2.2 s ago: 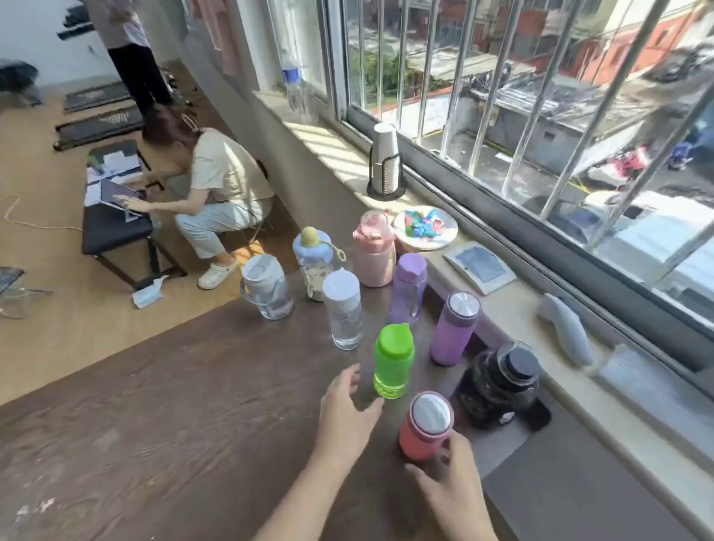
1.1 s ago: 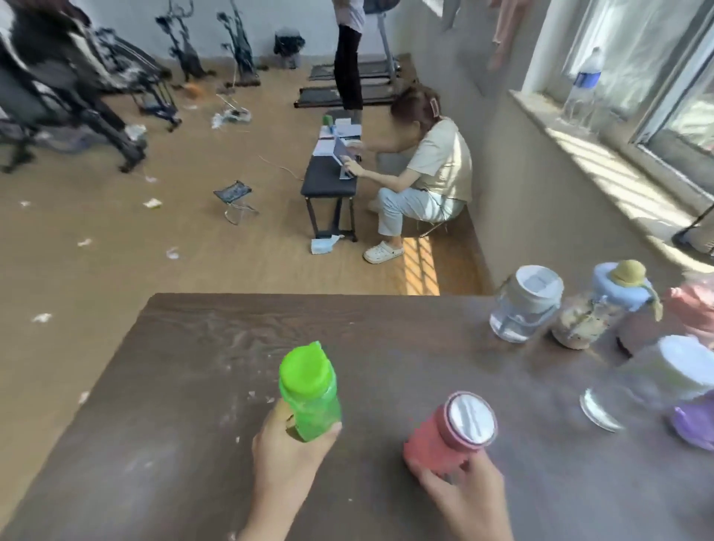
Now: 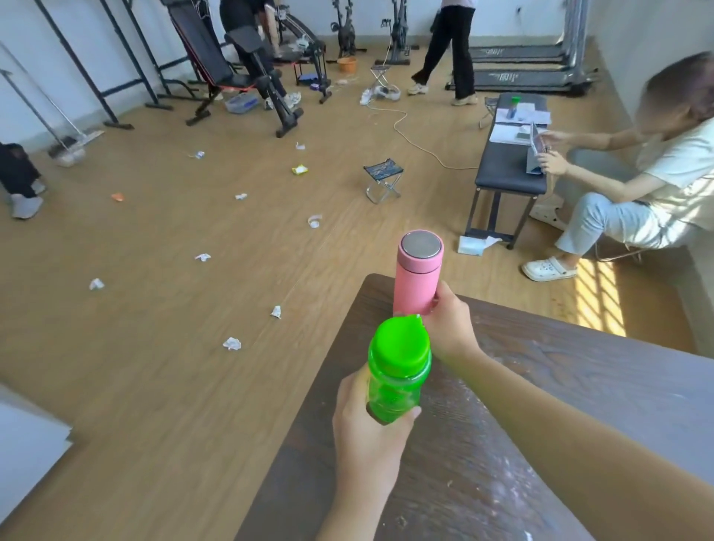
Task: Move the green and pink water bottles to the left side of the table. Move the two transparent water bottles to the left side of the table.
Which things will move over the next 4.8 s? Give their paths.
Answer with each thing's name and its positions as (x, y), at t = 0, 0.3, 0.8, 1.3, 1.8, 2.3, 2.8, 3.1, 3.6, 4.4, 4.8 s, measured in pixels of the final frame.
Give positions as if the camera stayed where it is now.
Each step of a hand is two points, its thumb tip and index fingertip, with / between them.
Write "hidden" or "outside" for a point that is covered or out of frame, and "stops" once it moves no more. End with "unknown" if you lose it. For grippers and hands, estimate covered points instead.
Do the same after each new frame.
tall clear bottle with white lid: outside outside outside outside outside outside (455, 514) (352, 481) (352, 476) (314, 499) (314, 499)
left hand: (416, 415)/(388, 373) (423, 426)/(376, 378) outside outside outside outside outside outside outside outside outside
right hand: (397, 317)/(420, 300) (428, 338)/(450, 306) outside outside outside outside outside/(456, 529) outside/(366, 499) outside/(367, 496) outside outside

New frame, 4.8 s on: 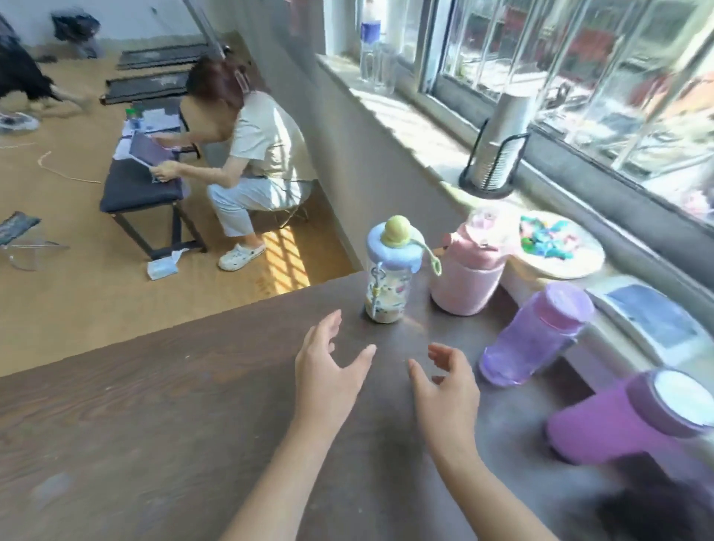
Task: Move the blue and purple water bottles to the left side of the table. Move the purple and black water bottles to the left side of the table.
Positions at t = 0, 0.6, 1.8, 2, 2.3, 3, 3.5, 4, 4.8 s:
patterned bottle with blue lid and yellow knob: (392, 271) (378, 264) outside outside outside outside stops
translucent purple plastic bottle: (535, 335) (525, 328) outside outside outside stops
purple thermos with steel cap: (627, 418) (627, 418) (627, 418) (627, 418) (627, 418) (627, 418) (627, 418) (627, 418) (537, 420)
large black water jug: (658, 513) (658, 513) (658, 513) (658, 513) (658, 513) (658, 513) (658, 513) (658, 513) (644, 511)
left hand: (371, 346)/(340, 308) (404, 295)/(368, 289) outside outside outside outside (397, 489)/(373, 435) (613, 478)/(564, 411) (539, 474)/(508, 421)
right hand: (412, 362)/(426, 348) (477, 357)/(523, 350) outside outside outside outside (402, 515)/(420, 472) outside outside/(648, 504)

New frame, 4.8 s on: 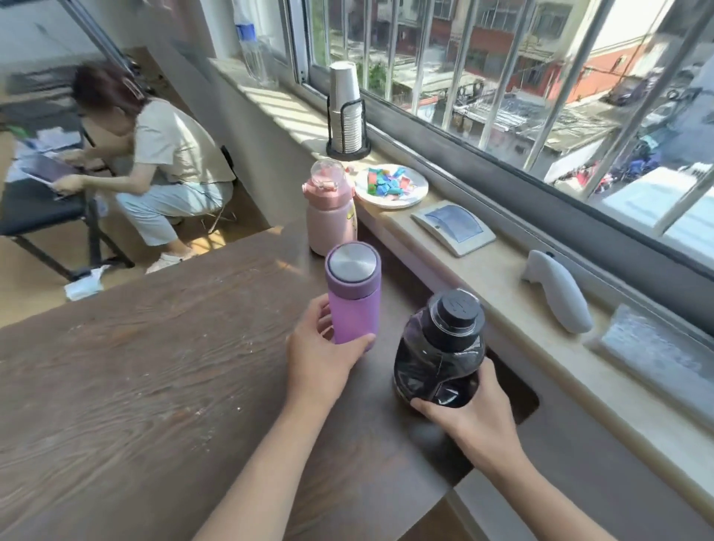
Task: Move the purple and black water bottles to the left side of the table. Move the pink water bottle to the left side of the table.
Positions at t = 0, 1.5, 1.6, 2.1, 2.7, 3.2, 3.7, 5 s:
purple thermos with steel cap: (354, 296) outside outside outside outside hidden hidden hidden
large black water jug: (441, 351) outside outside outside outside stops
wide pale pink bottle with clear dome lid: (329, 209) (329, 209) (329, 209) (329, 209) (329, 209) (329, 209) (333, 197) outside
left hand: (369, 342)/(344, 307) outside outside outside outside (286, 283)/(273, 265) (342, 244)/(316, 211) outside
right hand: (411, 409)/(448, 349) outside outside outside (5, 512)/(24, 454) (340, 276)/(359, 255) (331, 246)/(344, 217) outside

